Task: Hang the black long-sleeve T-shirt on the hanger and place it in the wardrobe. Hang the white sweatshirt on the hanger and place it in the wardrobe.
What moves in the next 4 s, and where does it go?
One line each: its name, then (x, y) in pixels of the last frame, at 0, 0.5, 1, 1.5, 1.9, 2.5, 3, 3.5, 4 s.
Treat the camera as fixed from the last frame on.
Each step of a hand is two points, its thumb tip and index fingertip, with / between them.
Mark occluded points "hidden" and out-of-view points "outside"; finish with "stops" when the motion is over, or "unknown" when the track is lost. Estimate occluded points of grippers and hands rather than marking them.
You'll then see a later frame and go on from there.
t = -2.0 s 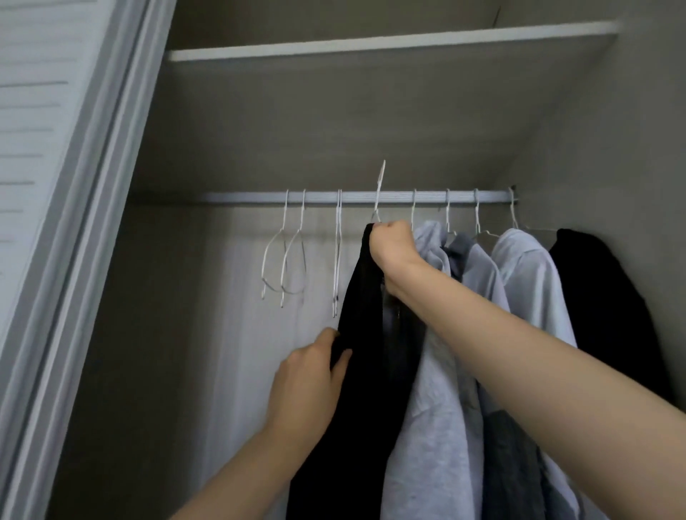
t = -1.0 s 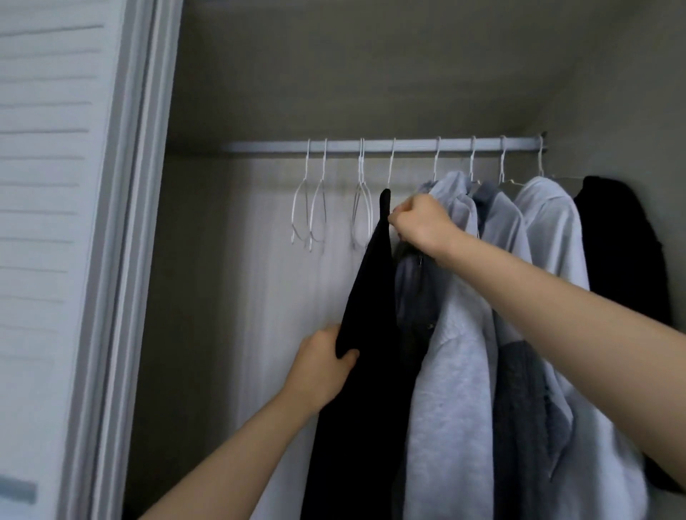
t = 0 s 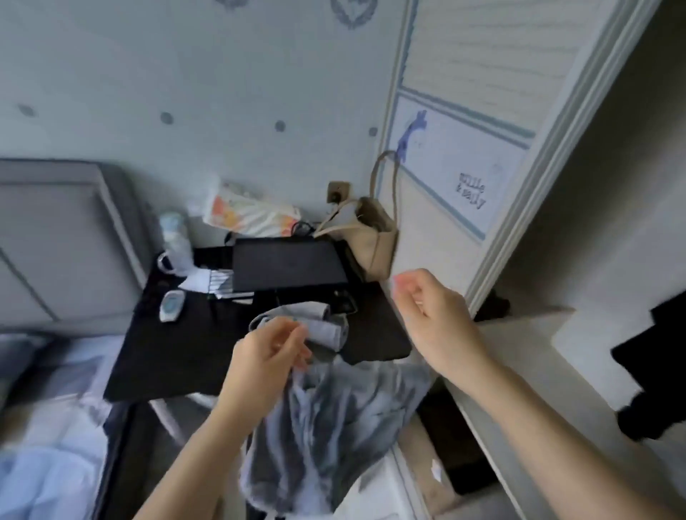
left hand: (302, 328)/(310, 340) outside outside outside outside outside outside unknown
right hand: (396, 284)/(392, 278) outside outside outside outside outside outside unknown

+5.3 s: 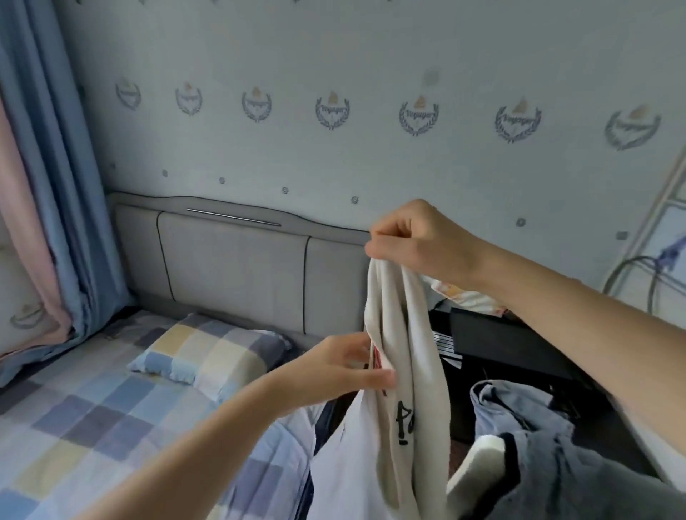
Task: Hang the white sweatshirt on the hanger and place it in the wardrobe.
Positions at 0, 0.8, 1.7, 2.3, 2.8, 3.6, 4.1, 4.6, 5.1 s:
white sweatshirt: (391, 413) (638, 476) hidden outside outside outside outside outside outside
left hand: (397, 377)/(395, 368) (431, 345)/(428, 347) outside outside outside outside outside outside outside
right hand: (367, 249)/(410, 247) (586, 277)/(603, 304) outside outside outside unknown

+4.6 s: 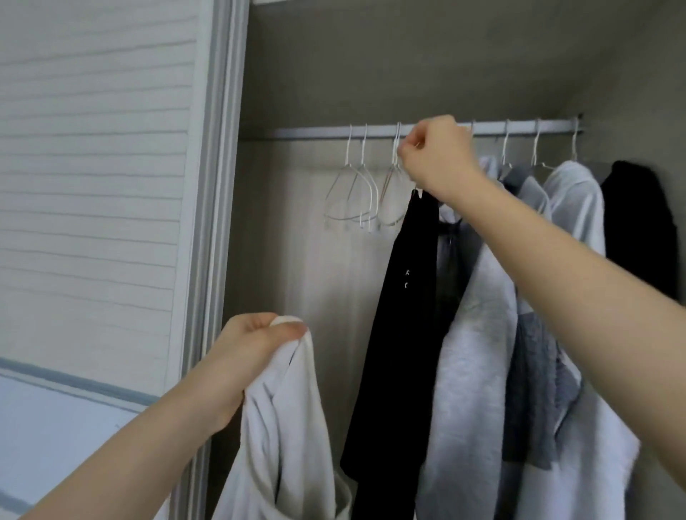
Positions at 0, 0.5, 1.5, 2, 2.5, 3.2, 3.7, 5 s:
white sweatshirt: (284, 434) (283, 371) (272, 428) outside outside outside hidden outside
white wire hanger: (397, 188) (397, 188) (426, 185) (506, 428) outside outside outside outside
left hand: (304, 326)/(302, 343) (298, 304)/(291, 323) (294, 334)/(264, 360) (275, 445)/(245, 490) (299, 519)/outside outside outside outside
right hand: (410, 144)/(407, 158) (402, 167)/(404, 174) (434, 161)/(430, 173) (483, 333)/(457, 377) outside outside outside outside

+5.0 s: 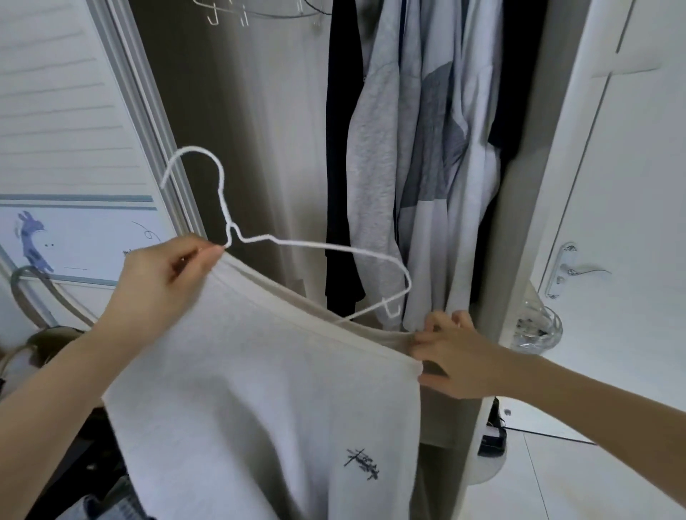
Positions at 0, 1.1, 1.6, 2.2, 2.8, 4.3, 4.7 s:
white sweatshirt: (273, 402) (347, 386) (333, 387) (330, 341) (317, 258) (318, 71) (323, 75)
white wire hanger: (241, 284) (360, 255) (328, 248) (330, 219) (293, 112) outside outside
left hand: (217, 243)/(221, 262) (244, 243)/(229, 262) (265, 243)/(238, 260) (260, 213)/(234, 242) (238, 181)/(235, 149) (299, 49)/(289, 41) (305, 59)/(298, 50)
right hand: (414, 381)/(416, 370) (470, 234)/(451, 206) (416, 249)/(452, 271) (390, 203)/(429, 246) (354, 126)/(357, 135) outside outside

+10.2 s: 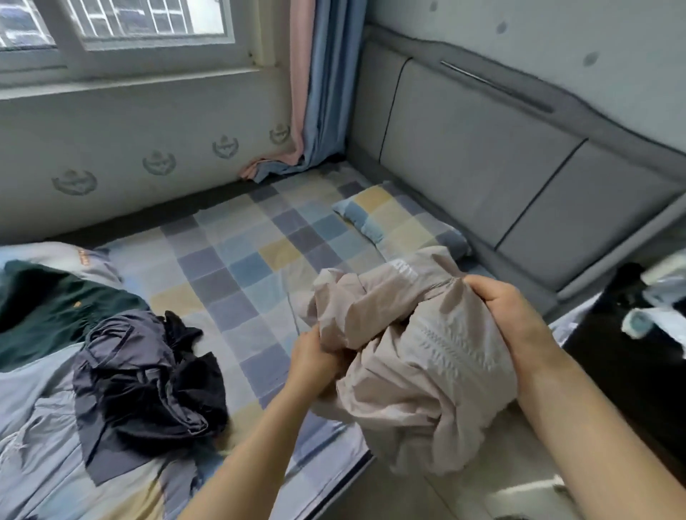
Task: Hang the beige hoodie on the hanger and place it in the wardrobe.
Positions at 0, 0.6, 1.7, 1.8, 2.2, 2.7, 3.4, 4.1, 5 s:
beige zip hoodie: (413, 359) (437, 340) outside outside outside hidden hidden hidden hidden
left hand: (348, 350)/(340, 343) (449, 189)/(455, 202) outside outside outside unknown
right hand: (448, 284)/(455, 298) (596, 353)/(583, 358) outside outside unknown

